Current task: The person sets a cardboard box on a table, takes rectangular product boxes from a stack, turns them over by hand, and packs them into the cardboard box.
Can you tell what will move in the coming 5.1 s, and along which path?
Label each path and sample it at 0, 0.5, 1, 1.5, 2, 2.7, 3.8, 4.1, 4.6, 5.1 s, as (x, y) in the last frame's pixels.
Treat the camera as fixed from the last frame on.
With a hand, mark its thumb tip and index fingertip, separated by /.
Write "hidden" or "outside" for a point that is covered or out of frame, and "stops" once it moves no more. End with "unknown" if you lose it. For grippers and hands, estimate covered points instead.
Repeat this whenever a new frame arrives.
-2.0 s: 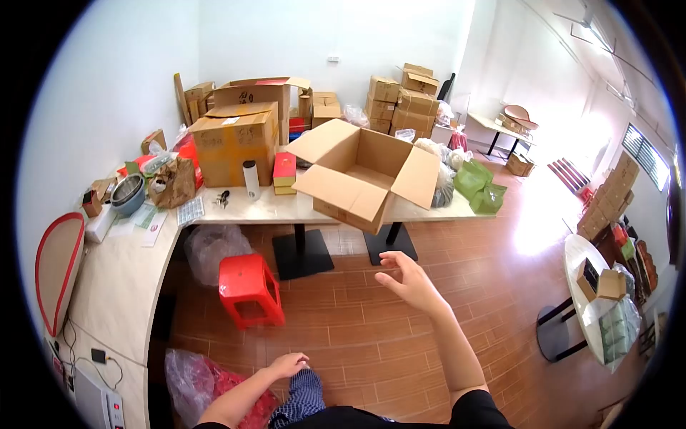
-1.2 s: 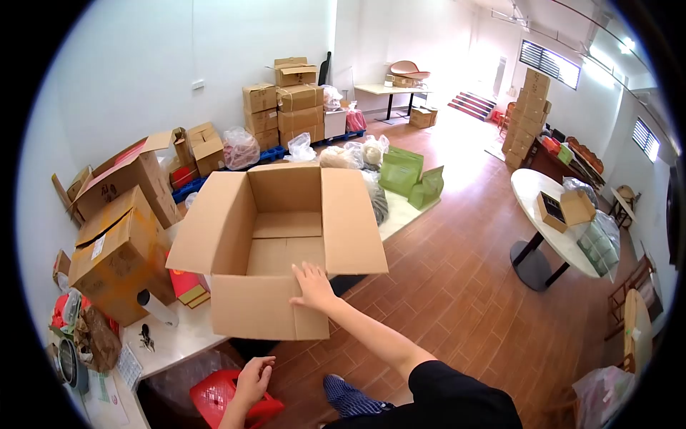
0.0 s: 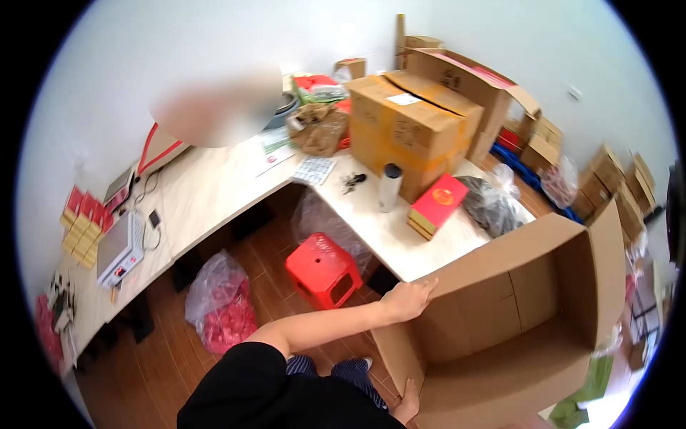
large open cardboard box: (504, 322) (285, 232) (181, 210) (177, 191) stops
left hand: (429, 298)/(435, 273) (191, 294)/(184, 276) (144, 255)/(140, 250) (143, 216)/(138, 216) (135, 263)/(133, 260) (158, 391)/(165, 393) (123, 391)/(128, 393) (107, 372)/(112, 375) (105, 362)/(108, 365) (70, 294)/(74, 297)
right hand: (399, 397)/(408, 380) (287, 365)/(279, 351) (208, 267)/(203, 263) (183, 197)/(178, 192) (158, 196)/(150, 193) (122, 335)/(120, 338) (96, 344)/(94, 345) (84, 323)/(83, 323) (87, 314)/(86, 313) (67, 255)/(67, 254)

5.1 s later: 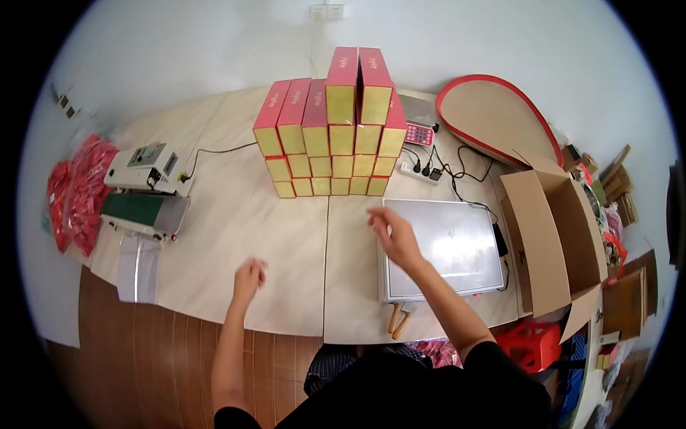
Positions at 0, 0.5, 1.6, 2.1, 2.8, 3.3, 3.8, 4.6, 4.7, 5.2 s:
red and yellow product box: (342, 86) (342, 86) hidden hidden (609, 319) (476, 270) (461, 268) (458, 271) (457, 270) (485, 266)
red and yellow product box: (375, 86) (375, 86) hidden hidden (636, 292) (485, 229) (456, 241) (455, 242) (454, 242) (478, 240)
left hand: (256, 264)/(264, 272) (302, 88)/(305, 83) unknown
right hand: (376, 223)/(371, 215) (428, 104)/(419, 100) unknown

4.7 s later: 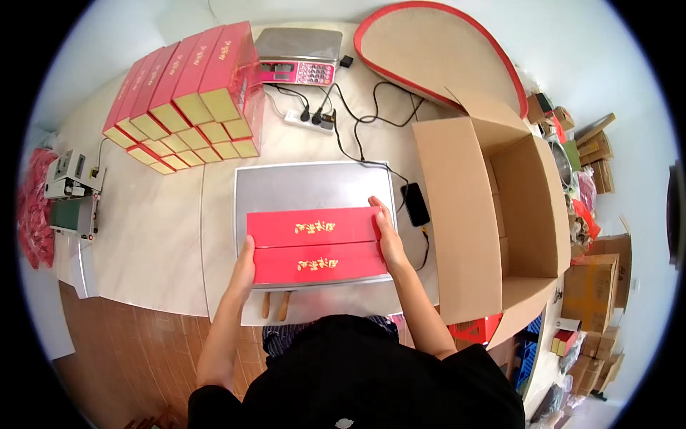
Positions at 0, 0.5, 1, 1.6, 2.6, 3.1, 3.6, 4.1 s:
red and yellow product box: (317, 264) (360, 261) (335, 260) (244, 274) (298, 258) (297, 263) (296, 268) (300, 260)
red and yellow product box: (314, 226) (353, 223) (325, 221) (236, 235) (295, 218) (294, 223) (293, 227) (294, 221)
black phone charging cable: (388, 169) (388, 169) (388, 169) (388, 169) (388, 169) (397, 137) (383, 159) (331, 145)
left hand: (247, 235)/(264, 236) (280, 231)/(297, 230) (259, 233)/(274, 234) (172, 251)/(191, 250) (228, 222)/(242, 226) (226, 224)/(240, 230) (224, 227)/(236, 233) (218, 286)/(220, 277)
right hand: (381, 211)/(373, 198) (421, 195)/(405, 191) (387, 185)/(374, 183) (293, 209)/(289, 203) (371, 189)/(369, 185) (409, 143)/(409, 145) (397, 142)/(397, 142) (332, 134)/(327, 139)

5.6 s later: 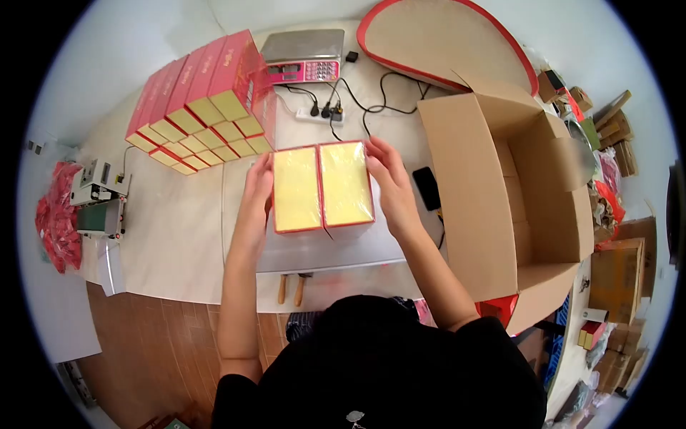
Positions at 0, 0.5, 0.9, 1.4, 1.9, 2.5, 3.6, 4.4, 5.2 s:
red and yellow product box: (297, 190) (297, 189) (298, 189) (298, 189) (299, 196) (317, 244) (320, 232) (304, 235) (307, 231)
red and yellow product box: (346, 183) (346, 184) (347, 184) (347, 183) (351, 189) (360, 205) (318, 197) (293, 203) (304, 195)
left hand: (264, 171)/(270, 155) (279, 152)/(290, 152) (280, 153)/(287, 148) (281, 152)/(288, 147) (258, 201)/(273, 196) (306, 256)/(295, 238) (249, 208)/(265, 209) (237, 225)/(255, 226) (239, 202)/(252, 203)
right hand: (370, 159)/(370, 139) (352, 145)/(346, 145) (352, 144)/(344, 142) (352, 145)/(345, 140) (384, 178)/(379, 172) (333, 182)/(322, 180) (389, 174)/(374, 168) (346, 169)/(342, 163) (369, 181)/(365, 175)

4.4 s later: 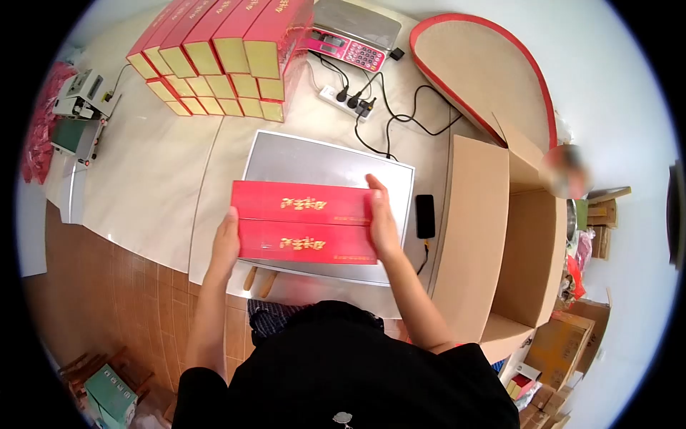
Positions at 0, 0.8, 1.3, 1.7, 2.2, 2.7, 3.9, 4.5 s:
red and yellow product box: (305, 242) (311, 240) (344, 247) (297, 233) (294, 235) (331, 183) (305, 170) (305, 170)
red and yellow product box: (303, 203) (320, 199) (356, 209) (306, 194) (310, 194) (390, 181) (363, 180) (363, 180)
left hand: (230, 208)/(247, 210) (244, 187)/(254, 186) (286, 197)/(291, 190) (225, 189)/(238, 183) (259, 231)/(254, 216) (307, 246)/(293, 185) (247, 244)/(254, 220) (251, 231)/(260, 213)
right hand: (378, 190)/(370, 177) (393, 209)/(388, 198) (418, 223)/(415, 217) (376, 197)/(382, 190) (283, 182)/(295, 180) (362, 240)/(382, 198) (395, 236)/(385, 218) (393, 235)/(378, 226)

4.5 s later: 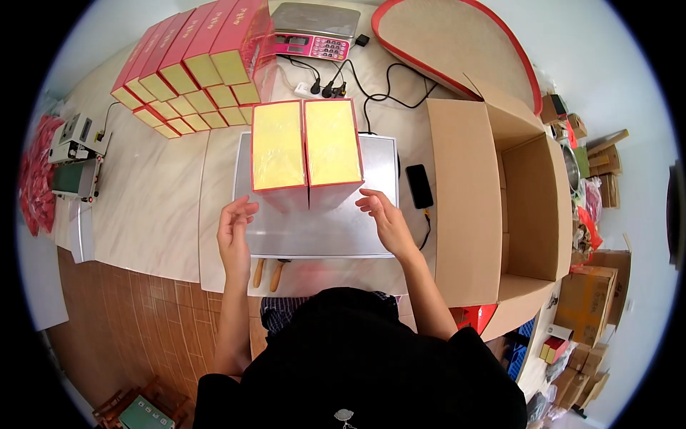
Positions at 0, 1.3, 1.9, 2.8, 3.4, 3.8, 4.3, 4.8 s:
red and yellow product box: (279, 150) (281, 155) (290, 230) (241, 259) (208, 239) (213, 243) (214, 244) (208, 246)
red and yellow product box: (332, 148) (335, 150) (344, 227) (371, 269) (326, 236) (377, 227) (424, 227) (441, 208)
left hand: (240, 215)/(246, 198) (248, 166)/(251, 147) (274, 189)/(279, 190) (201, 255)/(232, 241) (169, 249)/(192, 233) (178, 251)/(196, 234) (196, 248)/(221, 234) (198, 238)/(223, 225)
right hand: (374, 196)/(362, 193) (355, 148)/(346, 141) (349, 174)/(333, 187) (358, 272)/(358, 237) (318, 224)/(315, 184) (408, 187)/(385, 184) (418, 196)/(398, 190) (441, 178)/(416, 167)

